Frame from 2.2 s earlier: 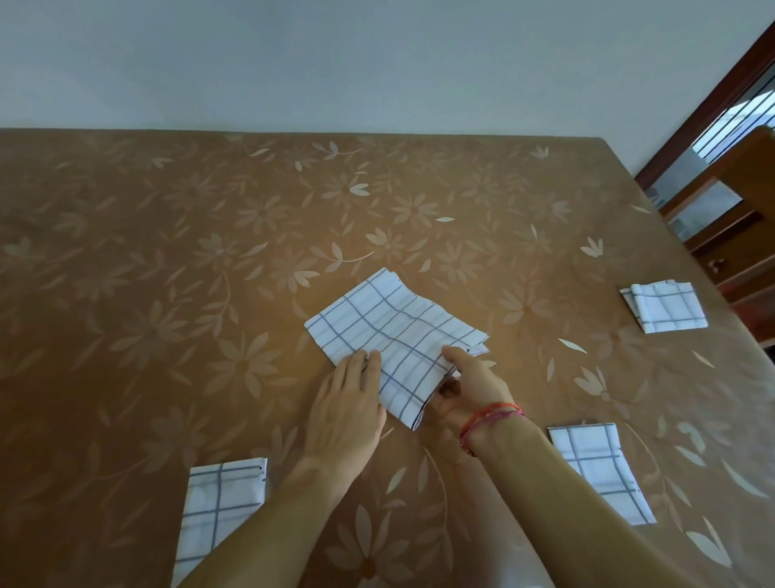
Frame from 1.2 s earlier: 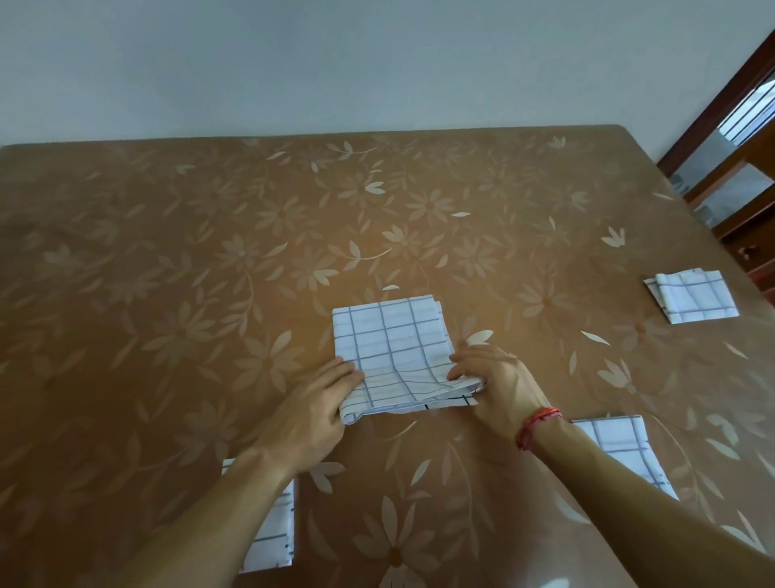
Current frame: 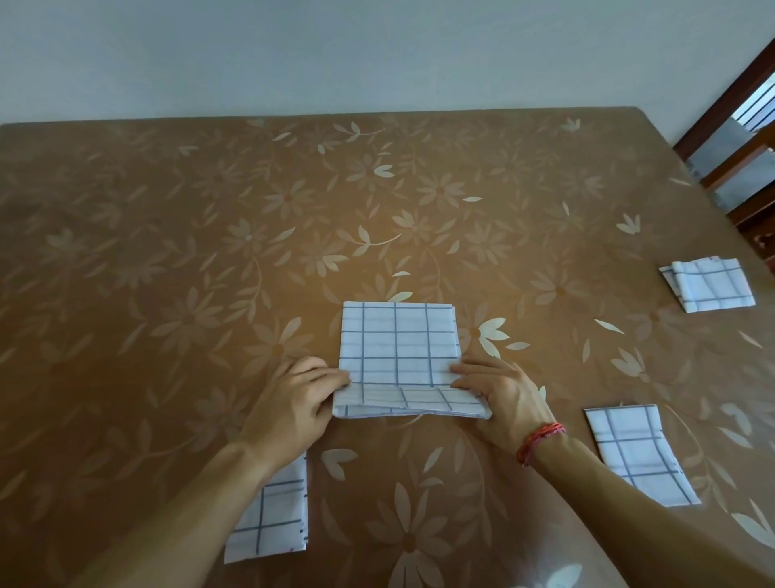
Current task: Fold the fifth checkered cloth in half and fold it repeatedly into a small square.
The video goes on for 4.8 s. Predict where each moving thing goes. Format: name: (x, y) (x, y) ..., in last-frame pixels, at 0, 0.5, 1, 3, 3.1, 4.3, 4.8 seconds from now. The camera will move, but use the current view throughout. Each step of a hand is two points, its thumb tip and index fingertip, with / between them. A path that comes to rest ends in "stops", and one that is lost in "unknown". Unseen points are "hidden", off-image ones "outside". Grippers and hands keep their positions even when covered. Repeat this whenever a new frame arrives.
white checkered cloth: (401, 360) (399, 338) (401, 337) (398, 339) (398, 339) (398, 372) (395, 366)
left hand: (334, 401)/(348, 383) (345, 365)/(345, 343) (344, 348)/(344, 316) (348, 345)/(345, 304) (349, 344)/(344, 302) (356, 407)/(367, 381) (366, 401)/(367, 384)
right hand: (459, 419)/(455, 393) (447, 346)/(458, 355) (448, 346)/(460, 303) unknown

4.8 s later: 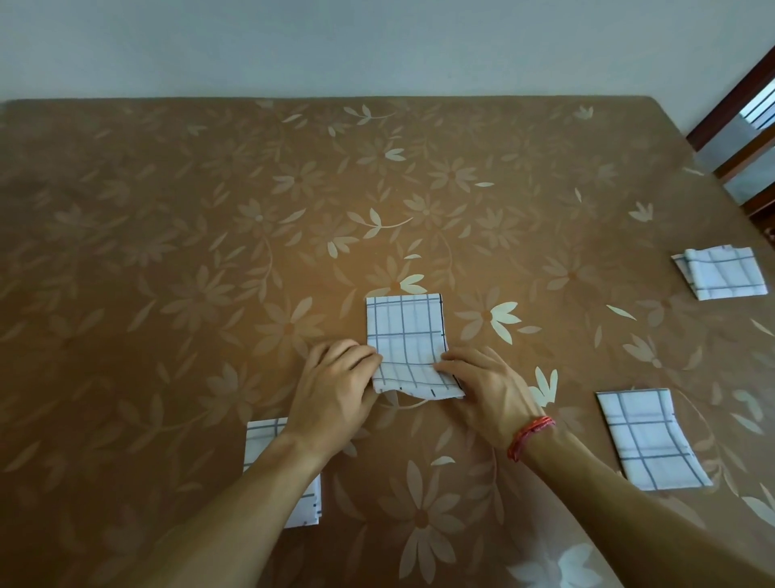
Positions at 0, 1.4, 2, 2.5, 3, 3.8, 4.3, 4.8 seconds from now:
white checkered cloth: (408, 346) (406, 321) (397, 321) (397, 321) (397, 321) (407, 333) (424, 370) outside
left hand: (378, 381)/(380, 363) (373, 339)/(372, 309) (369, 334)/(376, 297) (364, 334)/(370, 296) (371, 328)/(379, 296) (392, 327)/(403, 288) (377, 358)/(361, 319) (157, 571)/(168, 542)
right hand: (447, 394)/(438, 368) (430, 312)/(434, 279) (379, 333)/(380, 293) (412, 325)/(416, 283) (415, 327)/(421, 284) (415, 322)/(403, 286) (459, 347)/(465, 365) (365, 570)/outside

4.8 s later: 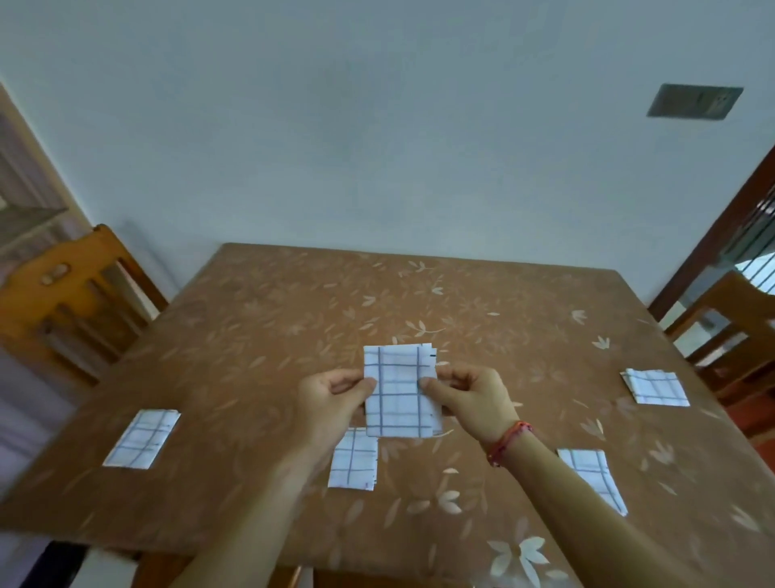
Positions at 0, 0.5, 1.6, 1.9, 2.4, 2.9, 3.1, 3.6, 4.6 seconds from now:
white checkered cloth: (401, 390) (282, 419) outside outside outside outside outside outside (90, 288)
left hand: (372, 382)/(374, 378) (249, 414)/(247, 409) outside outside outside outside outside outside (96, 298)/(105, 294)
right hand: (421, 385)/(418, 384) (314, 396)/(312, 399) outside outside outside outside outside outside (127, 297)/(133, 297)

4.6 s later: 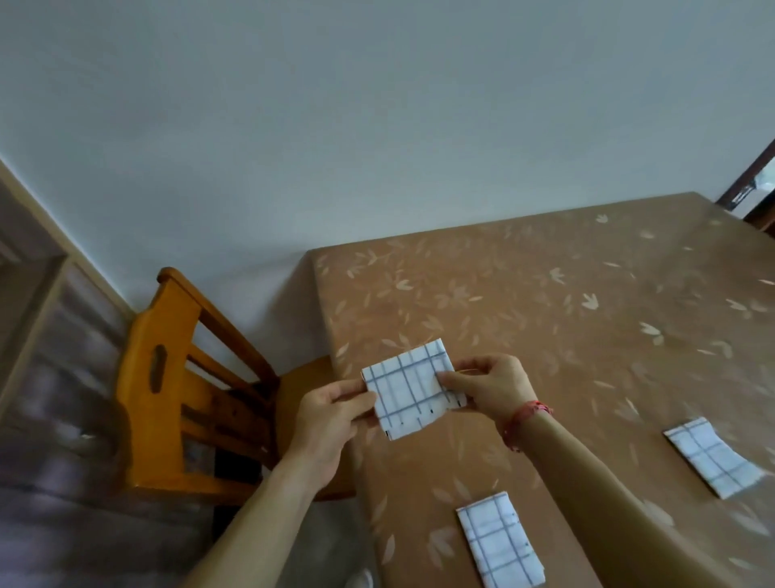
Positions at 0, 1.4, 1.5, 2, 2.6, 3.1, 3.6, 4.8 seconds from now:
white checkered cloth: (412, 388) (389, 295) (390, 295) (394, 292) (390, 294) (390, 294) (390, 294) (396, 304)
left hand: (374, 396)/(374, 385) (371, 306)/(372, 301) (371, 306)/(372, 301) (386, 296)/(387, 280) (376, 311)/(381, 293) (379, 314)/(381, 293) (378, 321)/(386, 305) (365, 297)/(370, 298)
right hand: (435, 380)/(446, 377) (414, 299)/(409, 301) (416, 299)/(412, 301) (410, 297)/(407, 283) (391, 308)/(395, 289) (393, 317)/(411, 295) (409, 324)/(418, 301) (420, 282)/(412, 295)

